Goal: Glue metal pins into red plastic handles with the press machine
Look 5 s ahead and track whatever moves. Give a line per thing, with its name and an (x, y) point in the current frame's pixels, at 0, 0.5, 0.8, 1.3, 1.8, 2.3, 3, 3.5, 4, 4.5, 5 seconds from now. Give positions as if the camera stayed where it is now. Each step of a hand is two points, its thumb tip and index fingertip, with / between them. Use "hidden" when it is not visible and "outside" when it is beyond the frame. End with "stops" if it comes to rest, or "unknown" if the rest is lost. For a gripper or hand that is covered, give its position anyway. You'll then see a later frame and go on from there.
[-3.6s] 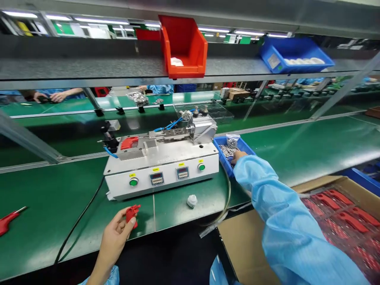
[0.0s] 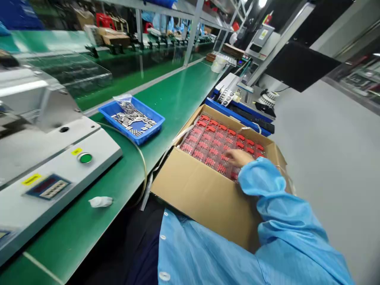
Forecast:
red plastic handle: hidden (249, 179) (225, 153) (3, 277) (35, 251) (32, 252) (32, 252) (42, 251) outside outside outside
small white glue bottle: (101, 202) (101, 202) (101, 202) (101, 202) (67, 211) (74, 211) (74, 212) (81, 198) stops
right hand: (222, 157)/(224, 158) (249, 178)/(250, 178) (209, 147)/(206, 144) outside (67, 220)/(69, 215) (64, 217)/(85, 213) (65, 218)/(83, 215) (82, 206)/(77, 200) (117, 140)/(114, 141) (119, 93)/(130, 104) outside

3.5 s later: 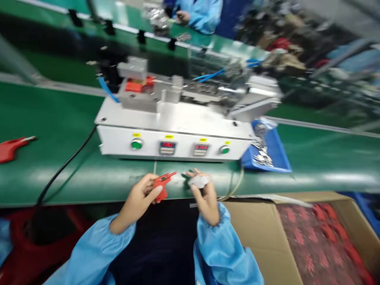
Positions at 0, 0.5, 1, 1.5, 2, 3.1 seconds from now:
red plastic handle: (138, 85) (138, 85) (138, 85) (138, 85) (138, 85) (206, 120)
red plastic handle: (162, 184) (138, 192) (131, 189) (130, 141) (105, 100) (152, 77)
left hand: (165, 184)/(161, 181) (148, 192)/(145, 179) (135, 193)/(134, 178) (128, 145)/(133, 128) (99, 104)/(96, 91) (146, 77)/(144, 81)
right hand: (192, 184)/(191, 175) (247, 165)/(242, 162) (294, 138)/(295, 154) (174, 71)/(169, 74) (171, 72)/(165, 77) (212, 115)/(207, 116)

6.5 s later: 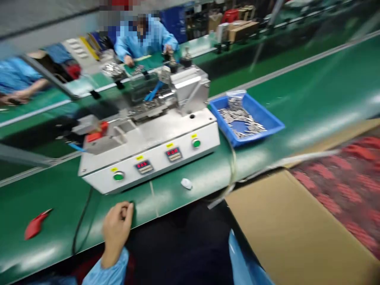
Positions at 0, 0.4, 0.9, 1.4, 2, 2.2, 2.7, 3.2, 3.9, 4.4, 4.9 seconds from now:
red plastic handle: hidden hidden hidden (186, 200) (147, 201) (144, 201) (141, 200) (138, 199) (135, 199) (140, 201) (146, 202)
small white glue bottle: (186, 184) (186, 184) (186, 184) (186, 184) (183, 185) (179, 181) (167, 191) (160, 194) (157, 193) (173, 185) (174, 185)
left hand: (128, 204)/(126, 208) (126, 200)/(128, 206) (124, 200)/(127, 205) (163, 206)/(167, 189) (147, 199)/(151, 198) (146, 197)/(150, 198) (142, 195)/(147, 196) (139, 195)/(146, 194) (134, 196)/(143, 194) (140, 198)/(146, 197) (146, 200)/(150, 196)

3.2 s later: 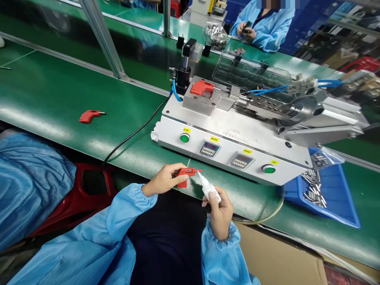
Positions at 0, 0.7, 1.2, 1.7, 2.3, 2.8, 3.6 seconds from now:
red plastic handle: (184, 175) (185, 174) (186, 178) (188, 183) (191, 182) (187, 182) (182, 175)
small white glue bottle: (210, 190) (210, 188) (222, 192) (229, 195) stops
metal pin: hidden hidden hidden hidden (362, 186) (230, 80) (227, 83)
right hand: (210, 189)/(206, 189) (211, 186)/(205, 188) (215, 193)/(218, 187) (323, 193)/(318, 193) (364, 189)/(343, 180) (235, 78)/(232, 80) (229, 86)/(221, 89)

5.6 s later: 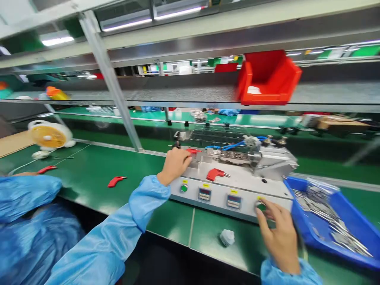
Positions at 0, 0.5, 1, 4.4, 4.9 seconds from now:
left hand: (191, 156)/(191, 158) (187, 181)/(190, 179) (178, 205)/(182, 203) unknown

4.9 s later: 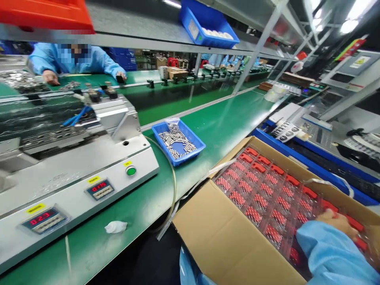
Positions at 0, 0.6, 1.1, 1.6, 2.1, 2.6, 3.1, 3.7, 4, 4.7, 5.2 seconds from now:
red plastic handle: hidden (140, 245) outside (69, 245) (51, 253) (55, 251) (53, 253) (55, 252) (53, 251) (57, 258) (66, 256)
small white glue bottle: (116, 227) (116, 227) (116, 227) (110, 211) (114, 203) (108, 205) (107, 206) (109, 205) (109, 205) (109, 210) (117, 211)

